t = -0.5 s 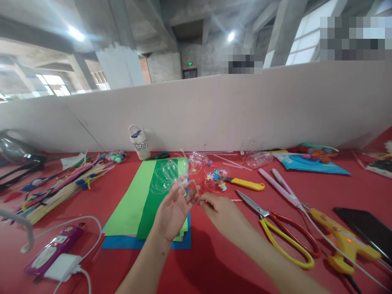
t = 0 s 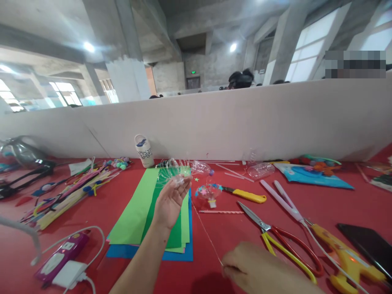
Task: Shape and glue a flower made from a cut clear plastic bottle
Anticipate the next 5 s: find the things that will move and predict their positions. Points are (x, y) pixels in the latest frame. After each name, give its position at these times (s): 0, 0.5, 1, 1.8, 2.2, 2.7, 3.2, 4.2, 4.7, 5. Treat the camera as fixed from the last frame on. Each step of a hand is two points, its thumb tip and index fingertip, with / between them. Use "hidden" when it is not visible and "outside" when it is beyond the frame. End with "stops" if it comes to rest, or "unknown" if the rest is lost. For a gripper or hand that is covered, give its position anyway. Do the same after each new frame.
clear plastic bottle flower: (176, 175) (184, 165) (176, 167) (169, 163) (177, 163) (182, 162) (181, 166) (208, 172) stops
wire string light with white battery box: (212, 203) (226, 241) (215, 225) (215, 225) (197, 211) (198, 215) (198, 218) stops
clear plastic dome with colorful stars: (208, 194) (200, 202) (212, 192) (210, 174) (213, 177) stops
left hand: (175, 181)/(182, 176) (180, 171)/(186, 170) (176, 169)/(182, 174) (168, 166)/(174, 170) (176, 169)/(182, 168) (183, 171)/(190, 164) (184, 171)/(191, 163) (208, 176)/(208, 172) (210, 180)/(205, 172) (208, 180)/(204, 170)
right hand: (233, 273)/(242, 293) (215, 226)/(214, 231) (213, 188)/(215, 188) (216, 179)/(217, 164) (215, 191)/(205, 189) (213, 191)/(209, 201) (220, 185)/(216, 186) (211, 181)/(211, 190) (212, 183)/(212, 189) (211, 186)/(210, 190)

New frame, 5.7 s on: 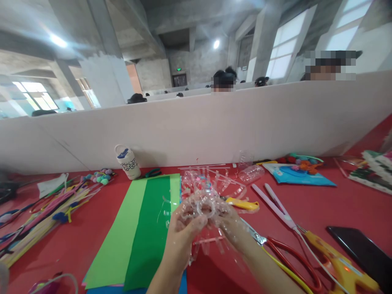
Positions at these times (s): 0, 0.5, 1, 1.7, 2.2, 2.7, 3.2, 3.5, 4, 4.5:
clear plastic bottle flower: (205, 206) (205, 208) (209, 213) (210, 218) (199, 218) (198, 236) (202, 234) (201, 229) (203, 233) (211, 240)
wire string light with white battery box: (190, 261) (192, 254) (195, 252) (199, 252) (203, 267) (196, 252) (206, 248) (200, 240) (211, 257) (212, 254)
left hand: (207, 213)/(203, 195) (204, 214)/(204, 201) (214, 220)/(216, 207) (217, 225)/(218, 213) (196, 227)/(196, 217) (196, 242)/(196, 243) (201, 238)/(204, 235) (196, 232)/(199, 225) (198, 238)/(202, 233) (204, 237)/(213, 249)
right hand: (205, 213)/(201, 209) (254, 200)/(246, 200) (227, 212)/(221, 216) (249, 201)/(246, 205) (380, 96)/(383, 101) (271, 168)/(293, 145) (231, 221)/(226, 226) (228, 231)/(228, 242) (231, 216)/(231, 226) (245, 188)/(244, 195)

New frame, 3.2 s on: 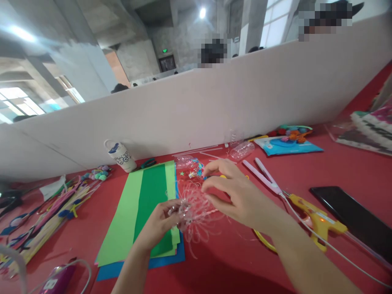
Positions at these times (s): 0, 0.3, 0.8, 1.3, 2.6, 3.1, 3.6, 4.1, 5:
clear plastic bottle flower: (190, 209) (189, 206) (191, 209) (198, 213) (182, 195) (188, 201) (195, 205) (196, 200) (206, 190)
wire string light with white battery box: (187, 219) (186, 214) (191, 225) (193, 223) (187, 203) (191, 208) (199, 214) (202, 209) (214, 200)
left hand: (188, 213)/(192, 211) (183, 208)/(188, 203) (185, 213)/(191, 209) (191, 212)/(200, 220) (186, 205)/(186, 201) (188, 211)/(190, 206) (195, 217)/(199, 210) (201, 210)/(202, 208) (208, 200)/(213, 200)
right hand: (210, 194)/(205, 199) (211, 203)/(211, 212) (209, 188)/(209, 198) (224, 163)/(224, 169) (209, 212)/(207, 215) (302, 221)/(304, 227) (300, 225)/(297, 226) (210, 218)/(210, 214) (218, 206)/(218, 207)

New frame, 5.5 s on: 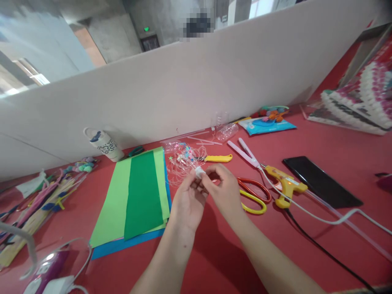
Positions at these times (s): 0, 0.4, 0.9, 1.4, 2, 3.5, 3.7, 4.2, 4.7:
clear plastic bottle flower: (191, 167) (192, 166) (190, 167) (190, 168) (196, 199) (186, 178) (187, 177) (189, 173) (187, 175)
wire string light with white battery box: (200, 172) (199, 172) (197, 173) (195, 174) (200, 201) (192, 184) (193, 182) stops
left hand: (194, 171)/(199, 172) (194, 173)/(199, 175) (194, 176)/(200, 175) (191, 183)/(195, 182) (201, 209)/(185, 198) (189, 185)/(192, 183) (189, 185)/(192, 182) (190, 182)/(195, 182) (188, 184)/(189, 181)
right hand: (203, 174)/(204, 177) (203, 179)/(202, 177) (202, 180)/(198, 177) (203, 181)/(195, 178) (207, 212)/(204, 221) (198, 185)/(196, 187) (199, 185)/(197, 187) (203, 184)/(204, 184) (202, 187)/(202, 186)

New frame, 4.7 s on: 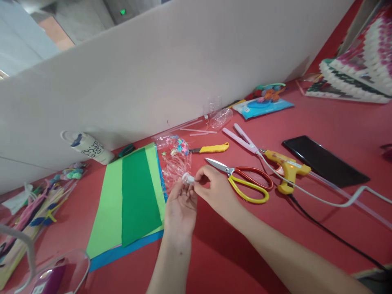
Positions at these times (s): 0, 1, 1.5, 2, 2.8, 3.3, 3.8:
clear plastic bottle flower: (180, 171) (180, 174) (182, 182) (185, 182) (164, 178) (165, 181) (163, 183)
wire string light with white battery box: (190, 179) (194, 185) (197, 196) (201, 196) (176, 187) stops
yellow hot glue gun: (288, 166) (288, 166) (288, 166) (287, 161) (214, 164) (214, 192) (217, 197)
pink hair straightener: (241, 139) (241, 139) (239, 128) (244, 129) stops
left hand: (183, 181)/(183, 178) (181, 186)/(182, 182) (183, 196)/(185, 192) (187, 196)/(188, 192) (164, 187)/(166, 184) (166, 190)/(167, 187) (166, 191)/(167, 188)
right hand: (198, 183)/(198, 182) (322, 195)/(319, 194) (348, 114)/(346, 114) (279, 169)/(295, 180) (210, 187)/(208, 188) (204, 198)/(205, 204) (204, 199)/(220, 224)

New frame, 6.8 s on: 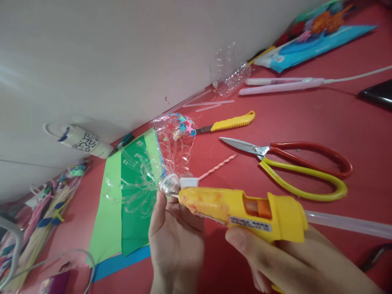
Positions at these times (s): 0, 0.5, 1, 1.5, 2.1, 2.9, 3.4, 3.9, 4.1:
clear plastic bottle flower: (159, 178) (159, 177) (160, 177) (159, 177) (158, 176) (154, 172) (135, 174) (144, 177) (142, 177)
wire string light with white battery box: (189, 182) (189, 179) (190, 179) (187, 179) (189, 178) (182, 177) (161, 176) (177, 181) (170, 186)
yellow hot glue gun: hidden (237, 207) (235, 205) (234, 203) (233, 201) (234, 215) (218, 185) (215, 240) (215, 240)
left hand: (167, 190)/(173, 178) (167, 189)/(173, 176) (166, 191)/(172, 177) (166, 191)/(173, 177) (169, 188)/(173, 182) (163, 187)/(169, 180) (144, 191)/(143, 182) (153, 191)/(156, 185) (151, 191)/(155, 185)

